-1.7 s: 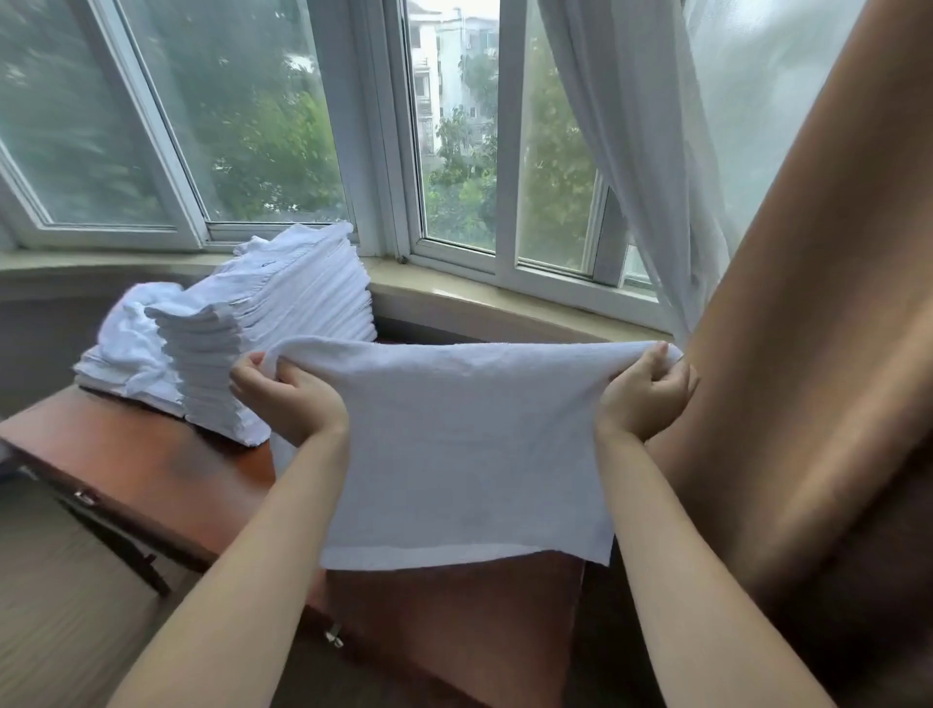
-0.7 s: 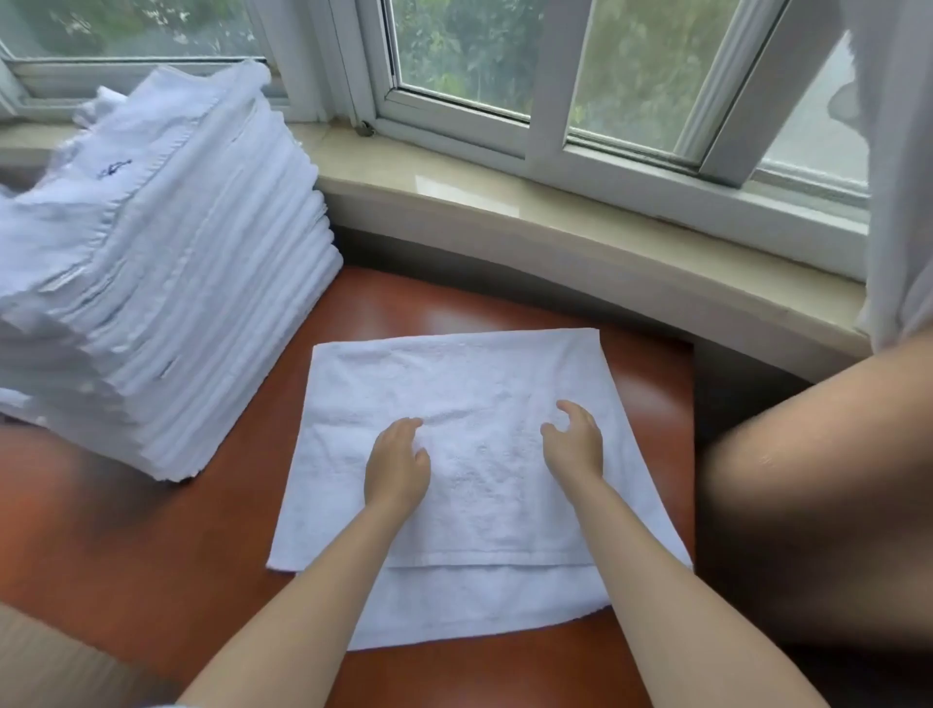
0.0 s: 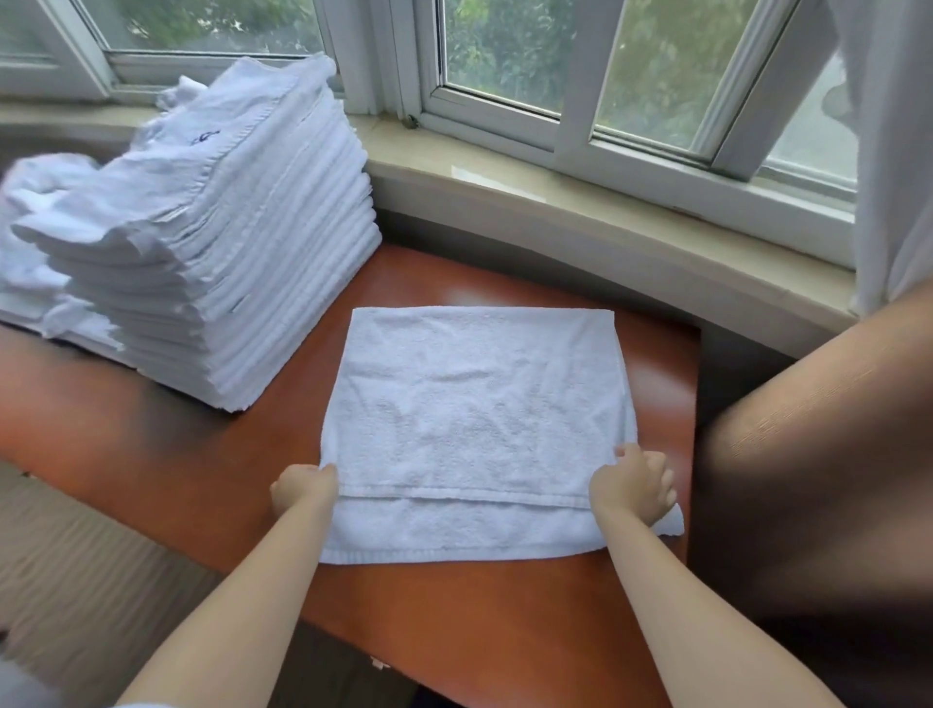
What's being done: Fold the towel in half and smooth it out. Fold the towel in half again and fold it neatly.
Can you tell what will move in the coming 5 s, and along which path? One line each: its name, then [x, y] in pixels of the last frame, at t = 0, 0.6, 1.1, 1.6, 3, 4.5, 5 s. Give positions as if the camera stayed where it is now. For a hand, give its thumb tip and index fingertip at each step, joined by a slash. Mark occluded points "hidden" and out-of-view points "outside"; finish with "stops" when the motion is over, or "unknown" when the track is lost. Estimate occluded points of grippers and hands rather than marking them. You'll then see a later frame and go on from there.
white towel with blue flower logo: [481, 431] [501, 439] [499, 445] [498, 449] [499, 480] [498, 357] [494, 458]
left hand: [325, 467]/[317, 475] [306, 437]/[309, 433] [331, 528]/[333, 532] [361, 518]/[362, 524] [326, 566]/[315, 565] [240, 374]/[264, 393] [295, 481]/[293, 468]
right hand: [622, 475]/[625, 448] [696, 412]/[701, 412] [669, 504]/[662, 512] [635, 522]/[633, 528] [690, 578]/[683, 584] [734, 370]/[752, 373] [691, 457]/[695, 451]

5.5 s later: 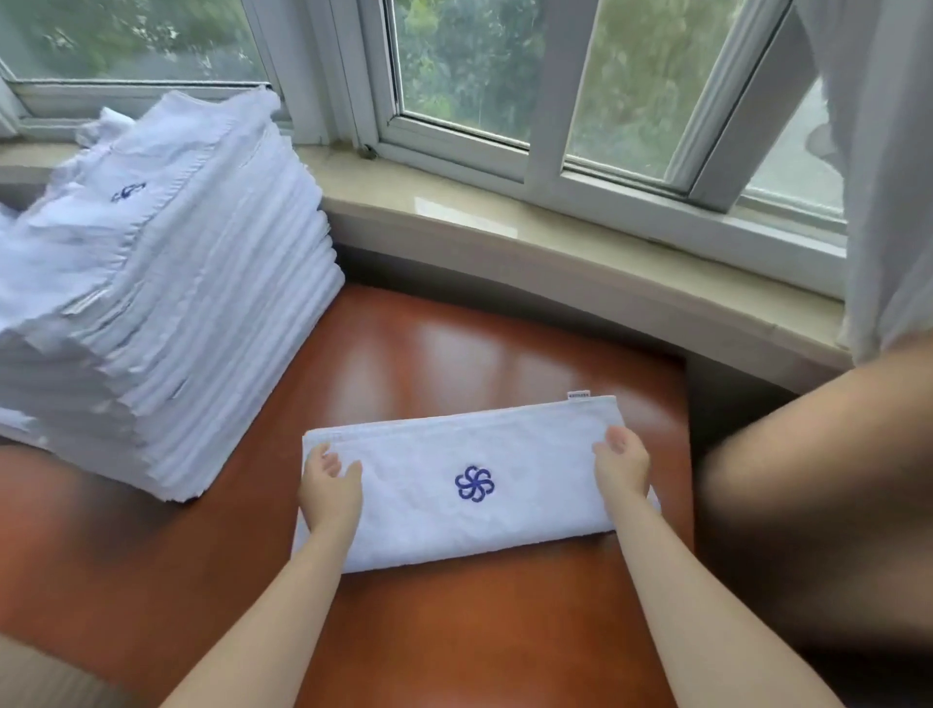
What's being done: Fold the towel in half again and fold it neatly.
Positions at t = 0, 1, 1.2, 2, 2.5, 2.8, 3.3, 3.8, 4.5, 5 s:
white towel with blue flower logo: [474, 485] outside outside outside outside outside outside outside outside outside
bunch of crumpled white towels: [95, 134] [95, 134] [95, 134] [95, 134] [95, 134] [95, 134] [95, 134] [95, 134] [22, 213] outside
left hand: [351, 463]/[327, 442] [18, 697]/outside outside outside outside outside outside outside/[11, 273] [81, 322]/[117, 321] outside
right hand: [599, 448]/[609, 430] [340, 542]/[344, 535] [31, 555]/[68, 532] outside outside outside outside outside outside/[8, 400] outside

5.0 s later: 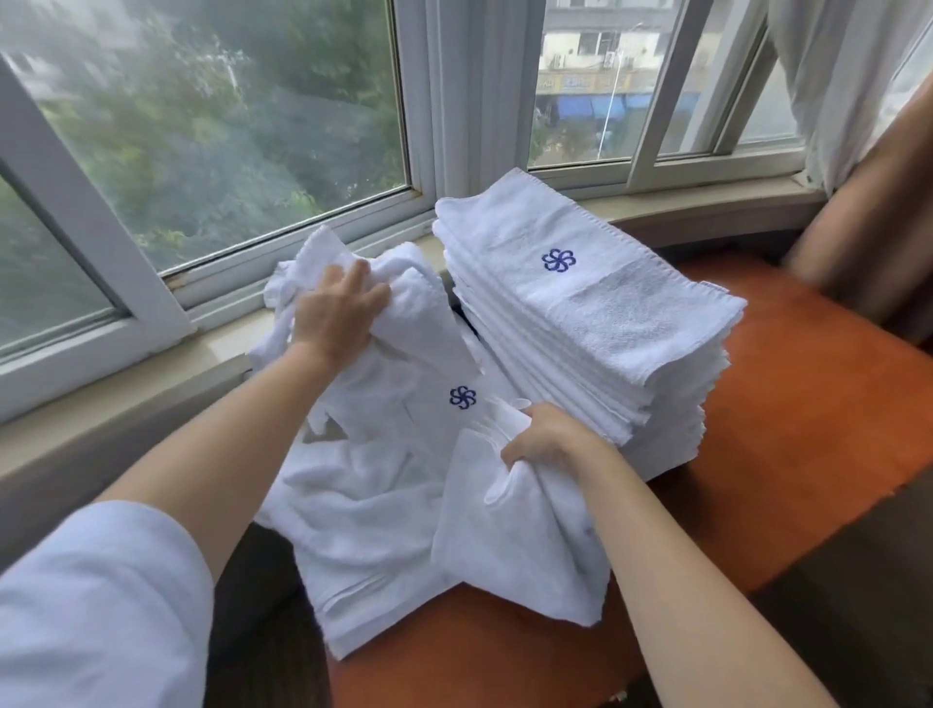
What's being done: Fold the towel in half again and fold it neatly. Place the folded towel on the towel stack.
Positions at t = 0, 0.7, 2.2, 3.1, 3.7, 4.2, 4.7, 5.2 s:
white towel with blue flower logo: [518, 526] [487, 463] [495, 373] [478, 382] [481, 408] [470, 397] [481, 406] [477, 392]
white towel with red flower logo: hidden hidden [397, 491] [397, 491] [397, 491] [397, 491] [397, 491] [437, 502]
bunch of crumpled white towels: [364, 358] [332, 375] [304, 353] stops
left hand: [356, 313]/[367, 305] [323, 453]/[348, 441] [393, 339]/[410, 338] [391, 286]/[397, 252] [417, 337]/[419, 315] [411, 325]/[423, 300] [465, 433]/[468, 418] [433, 481]/[462, 457]
right hand: [507, 456]/[506, 434] [488, 396]/[493, 383] [508, 333]/[524, 325] [554, 454]/[576, 456] [545, 461]/[543, 468] [549, 454]/[549, 459] [538, 463]/[549, 486] [515, 448]/[537, 443]

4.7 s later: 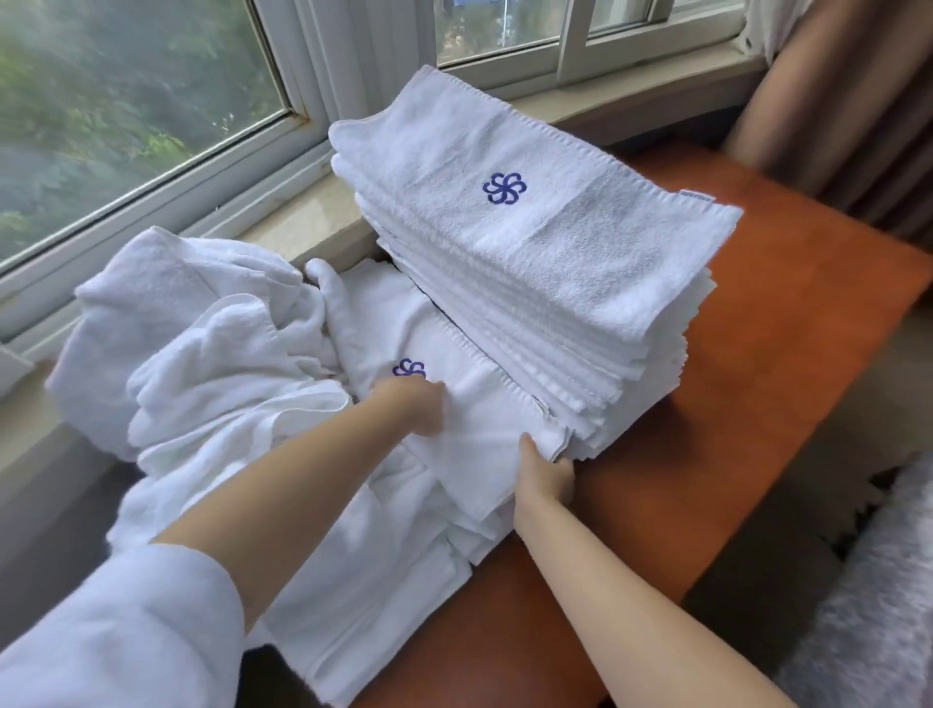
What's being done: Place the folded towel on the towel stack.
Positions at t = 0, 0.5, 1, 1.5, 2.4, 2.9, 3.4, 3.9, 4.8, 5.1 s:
white towel with blue flower logo: [445, 387] [438, 381] [546, 443] [546, 443] [546, 443] [546, 443] [546, 443] [546, 443] hidden hidden
white towel with red flower logo: [379, 533] [417, 507] [388, 535] [316, 554] outside [516, 542] [505, 346] outside [832, 193] [813, 196]
left hand: [431, 418]/[431, 397] [407, 487]/[433, 445] [369, 453]/[397, 429] [218, 503]/[201, 517] [344, 656]/[365, 481] [457, 381]/[428, 292] [465, 501]/[483, 466] outside [804, 164]/[808, 156] [783, 177]/[784, 168]
right hand: [520, 433]/[534, 452] [494, 428]/[516, 413] [497, 455]/[483, 443] [356, 443]/[361, 453] [514, 422]/[495, 440] [568, 569]/[475, 347] [538, 199]/[485, 207] outside [838, 161]/[800, 182] [816, 167]/[794, 189]

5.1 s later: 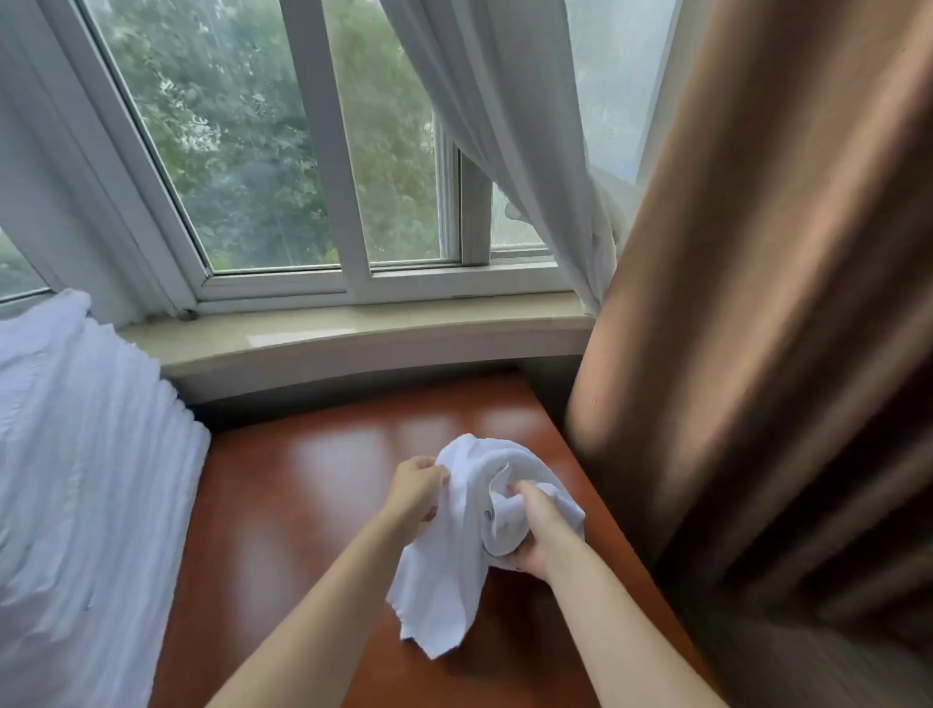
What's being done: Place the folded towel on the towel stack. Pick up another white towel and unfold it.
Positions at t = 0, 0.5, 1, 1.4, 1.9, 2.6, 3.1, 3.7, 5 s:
white towel with red flower logo: [466, 526] [524, 544] [459, 543] [369, 486] [396, 493] [412, 534] [475, 559] [489, 577] [600, 544]
right hand: [502, 484]/[481, 500] [532, 492]/[533, 501] [465, 487]/[467, 482] [385, 443]/[387, 434] [423, 477]/[412, 477] [528, 549]/[503, 524] [593, 510]/[581, 501] [514, 479]/[504, 474] [589, 355]/[573, 352]

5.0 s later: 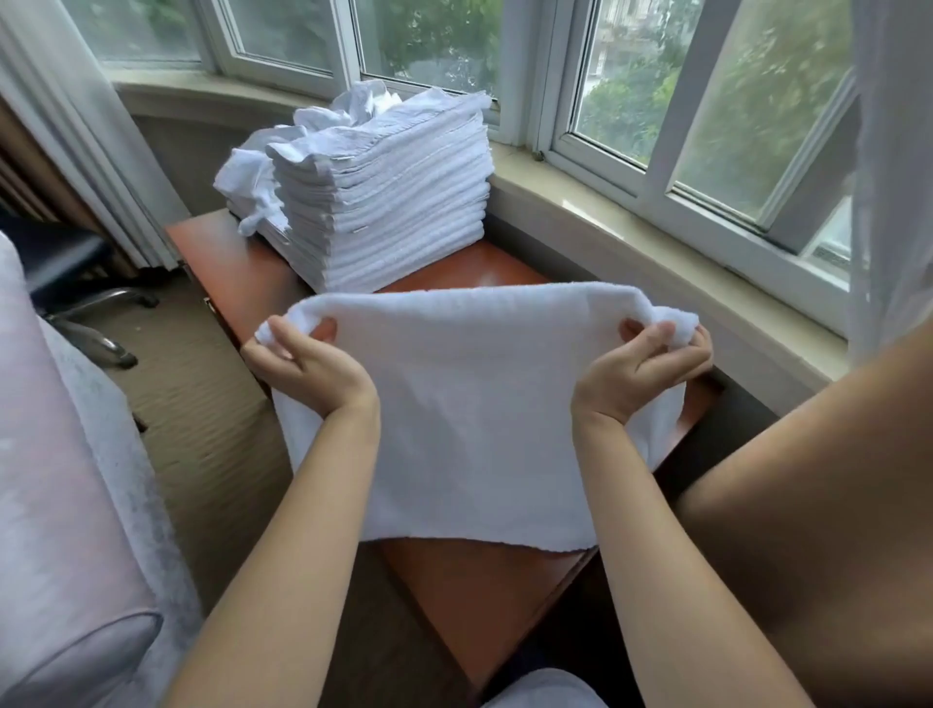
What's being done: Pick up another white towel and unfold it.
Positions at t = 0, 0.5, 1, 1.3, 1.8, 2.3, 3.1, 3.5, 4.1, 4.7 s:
white towel with red flower logo: [474, 409] [464, 345] [462, 362] [464, 367] [462, 341] [462, 368] [471, 375] stops
left hand: [272, 327]/[286, 325] [378, 274]/[342, 262] [363, 378]/[345, 366] [381, 393]/[371, 398] [368, 351]/[376, 348] [352, 403]/[355, 415] [351, 443]/[348, 454] [352, 461]/[351, 478] [353, 455]/[360, 464] [338, 446]/[338, 454]
right hand: [668, 326]/[670, 321] [536, 264]/[567, 253] [543, 365]/[562, 356] [570, 394]/[601, 401] [601, 359]/[594, 368] [602, 389]/[603, 385] [623, 415]/[625, 413] [623, 424]/[622, 425] [610, 435]/[613, 444] [615, 420]/[615, 425]

